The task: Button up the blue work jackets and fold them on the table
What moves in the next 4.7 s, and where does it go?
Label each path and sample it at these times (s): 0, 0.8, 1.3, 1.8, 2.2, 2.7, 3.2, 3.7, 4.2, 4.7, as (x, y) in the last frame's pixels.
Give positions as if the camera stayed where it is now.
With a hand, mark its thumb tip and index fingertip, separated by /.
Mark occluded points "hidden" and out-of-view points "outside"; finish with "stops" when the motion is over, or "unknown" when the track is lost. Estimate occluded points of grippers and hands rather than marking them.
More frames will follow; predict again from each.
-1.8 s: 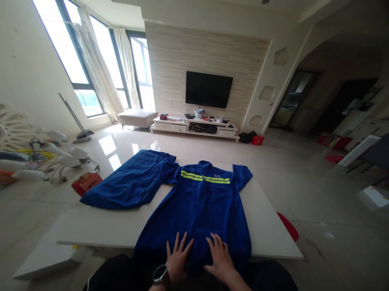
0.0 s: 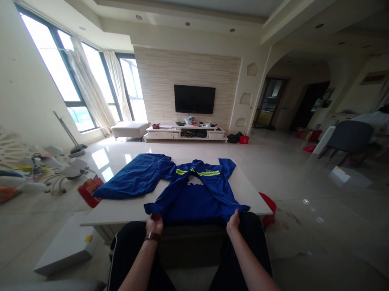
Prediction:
left hand: (155, 212)/(155, 214) (166, 217)/(166, 218) (167, 218)/(168, 219) (168, 218)/(170, 219) (168, 218)/(170, 219) (169, 218)/(170, 219) stops
right hand: (238, 209)/(234, 209) (209, 229)/(203, 222) (208, 232)/(201, 224) stops

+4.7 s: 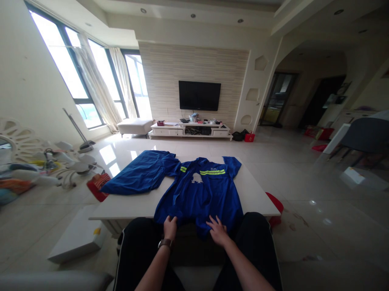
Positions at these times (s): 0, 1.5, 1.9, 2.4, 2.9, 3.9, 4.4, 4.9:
blue work jacket with yellow reflective stripes: (200, 192) (198, 183) (198, 189) (199, 188) (202, 187) (199, 188) (200, 186) (199, 181)
left hand: (176, 216)/(176, 215) (187, 202)/(188, 198) (183, 207)/(183, 207) (184, 205)/(186, 205) (188, 200)/(189, 201) (190, 212)/(190, 199) (188, 211)/(189, 194) (195, 207)/(196, 192)
right hand: (212, 231)/(205, 222) (211, 198)/(206, 192) (217, 199)/(216, 200) unknown

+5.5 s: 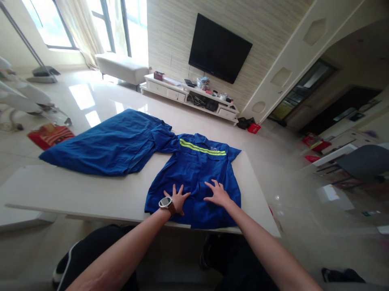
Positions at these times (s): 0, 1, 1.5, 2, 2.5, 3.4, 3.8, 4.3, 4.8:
blue work jacket with yellow reflective stripes: (197, 177) (197, 175) (201, 173) stops
left hand: (183, 218)/(191, 193) (180, 213)/(185, 199) (192, 218)/(192, 210) (193, 218)/(192, 212) (190, 215)/(188, 208) (191, 216)/(191, 213) (197, 205)/(196, 204) (201, 200)/(199, 200) (200, 193)/(199, 193)
right hand: (204, 200)/(205, 184) (199, 224)/(196, 199) (200, 214)/(201, 211) (198, 228)/(194, 210) (201, 203)/(197, 202) (202, 193)/(199, 191) (217, 182)/(216, 181) (203, 191)/(202, 187) (203, 190)/(203, 187)

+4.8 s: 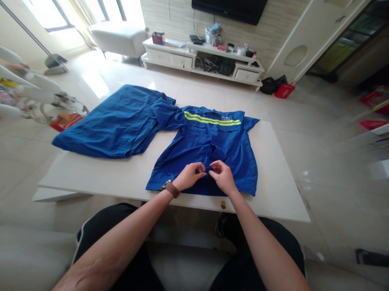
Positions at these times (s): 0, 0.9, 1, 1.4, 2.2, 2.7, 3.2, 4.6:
left hand: (206, 174)/(205, 174) (203, 177)/(204, 171) (203, 178)/(205, 171) (203, 179)/(205, 171) (201, 176)/(204, 164) (202, 175)/(205, 162) (201, 175)/(205, 162) (209, 168)/(209, 170)

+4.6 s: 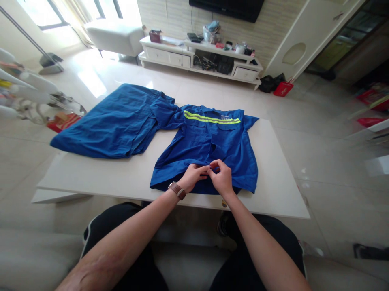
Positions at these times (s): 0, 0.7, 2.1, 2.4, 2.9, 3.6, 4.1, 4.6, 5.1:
left hand: (211, 167)/(210, 169) (206, 164)/(202, 166) (204, 162)/(199, 164) (205, 162)/(199, 164) (204, 162)/(199, 164) (205, 163)/(201, 166) (205, 166)/(203, 169) stops

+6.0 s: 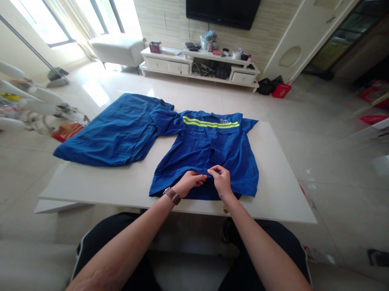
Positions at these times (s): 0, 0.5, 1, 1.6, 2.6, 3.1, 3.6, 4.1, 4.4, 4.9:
left hand: (209, 177)/(206, 180) (207, 178)/(204, 182) (205, 177)/(204, 182) (206, 176)/(204, 182) (203, 173)/(199, 178) (201, 176)/(198, 182) (203, 175)/(200, 181) (205, 176)/(198, 180) (205, 177)/(198, 180) (206, 174)/(203, 179)

